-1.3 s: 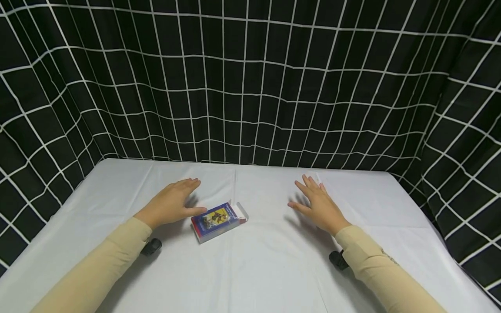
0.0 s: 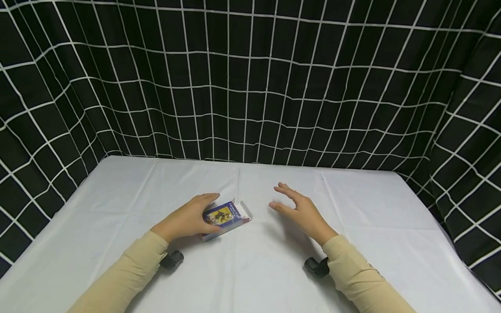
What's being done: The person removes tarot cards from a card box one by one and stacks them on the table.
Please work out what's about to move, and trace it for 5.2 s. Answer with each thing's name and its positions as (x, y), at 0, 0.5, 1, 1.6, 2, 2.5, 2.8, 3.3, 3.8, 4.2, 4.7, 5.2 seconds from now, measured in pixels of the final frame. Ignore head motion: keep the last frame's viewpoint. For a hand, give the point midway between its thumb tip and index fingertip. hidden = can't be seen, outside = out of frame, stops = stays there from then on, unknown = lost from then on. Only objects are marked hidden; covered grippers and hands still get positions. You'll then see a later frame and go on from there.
purple tarot card box: (221, 220) (222, 219) (224, 219) (224, 218) (224, 217) (230, 215) (234, 216) (235, 215) (238, 216) (239, 216) (236, 214) (233, 212)
left hand: (235, 207) (239, 210) (239, 212) (238, 214) (240, 213) (245, 210) (248, 211) (250, 210) (253, 212) (253, 211) (250, 209) (247, 207)
right hand: (281, 191) (274, 193) (272, 195) (272, 198) (270, 201) (269, 203) (269, 205) (268, 207) (269, 209) (271, 209) (272, 208) (275, 204)

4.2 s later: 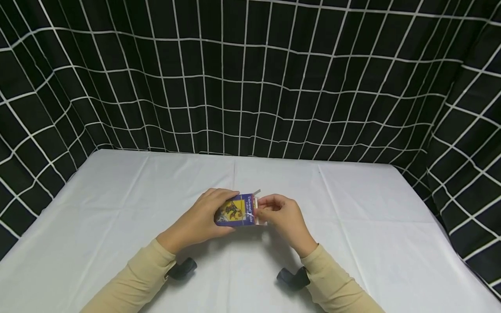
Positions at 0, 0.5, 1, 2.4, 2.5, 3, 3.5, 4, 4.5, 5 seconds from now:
purple tarot card box: (234, 210) (231, 209) (228, 207) (227, 204) (227, 205) (225, 203) stops
yellow tarot card with red-robed magician: (256, 209) (256, 210) (256, 207) (263, 205) (264, 204) (271, 203) (275, 197) (280, 192) (283, 187) (285, 184)
left hand: (249, 206) (246, 204) (243, 201) (241, 199) stops
right hand: (267, 203) (268, 202) (272, 198) (287, 191) (288, 191) (297, 189) (303, 188) (308, 186) stops

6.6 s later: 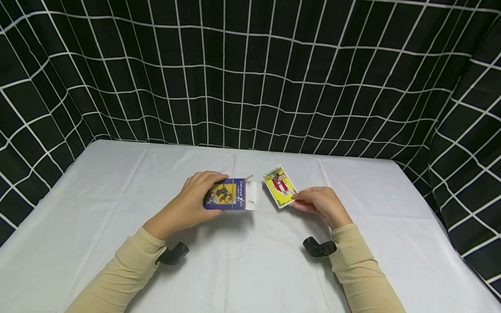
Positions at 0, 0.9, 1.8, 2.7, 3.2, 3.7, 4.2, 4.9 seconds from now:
yellow tarot card with red-robed magician: (280, 186) (283, 189) (280, 195) (282, 196) (283, 190) stops
right hand: (301, 193) (302, 194) (298, 206) (298, 209) (299, 208) (288, 191) (277, 192) (271, 195)

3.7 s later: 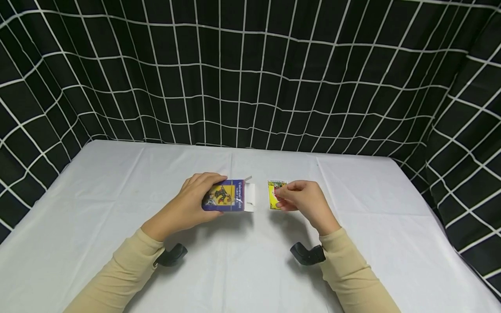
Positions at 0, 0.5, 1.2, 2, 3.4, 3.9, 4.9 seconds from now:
right hand: (286, 190) (275, 191) (269, 193) (268, 195) (282, 186) (287, 186) (295, 186)

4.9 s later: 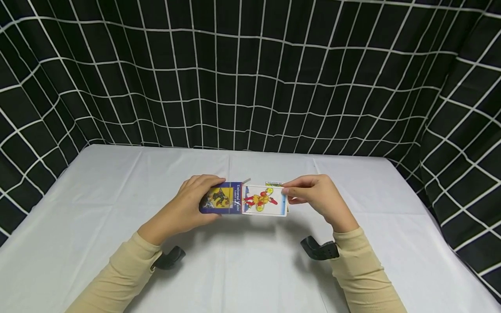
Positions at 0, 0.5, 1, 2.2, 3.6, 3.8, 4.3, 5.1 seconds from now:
white tarot card with red juggler and yellow coins: (263, 201) (266, 199) (275, 190) (282, 179) (277, 194) (276, 195) (277, 196) (276, 192)
right hand: (292, 187) (296, 187) (304, 185) (303, 193) (294, 206) stops

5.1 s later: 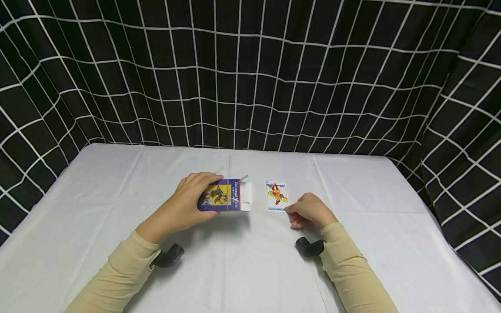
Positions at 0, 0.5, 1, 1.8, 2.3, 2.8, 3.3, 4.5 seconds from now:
purple tarot card box: (219, 196) (220, 196) (222, 198) (227, 203) (229, 204) (228, 203) (226, 201) (224, 200)
left hand: (234, 191) (236, 191) (237, 194) (241, 197) (244, 199) (243, 198) (241, 196) (239, 194)
right hand: (295, 208) (295, 193) (283, 185) (267, 193) (264, 195) (267, 193) (274, 189) (284, 188)

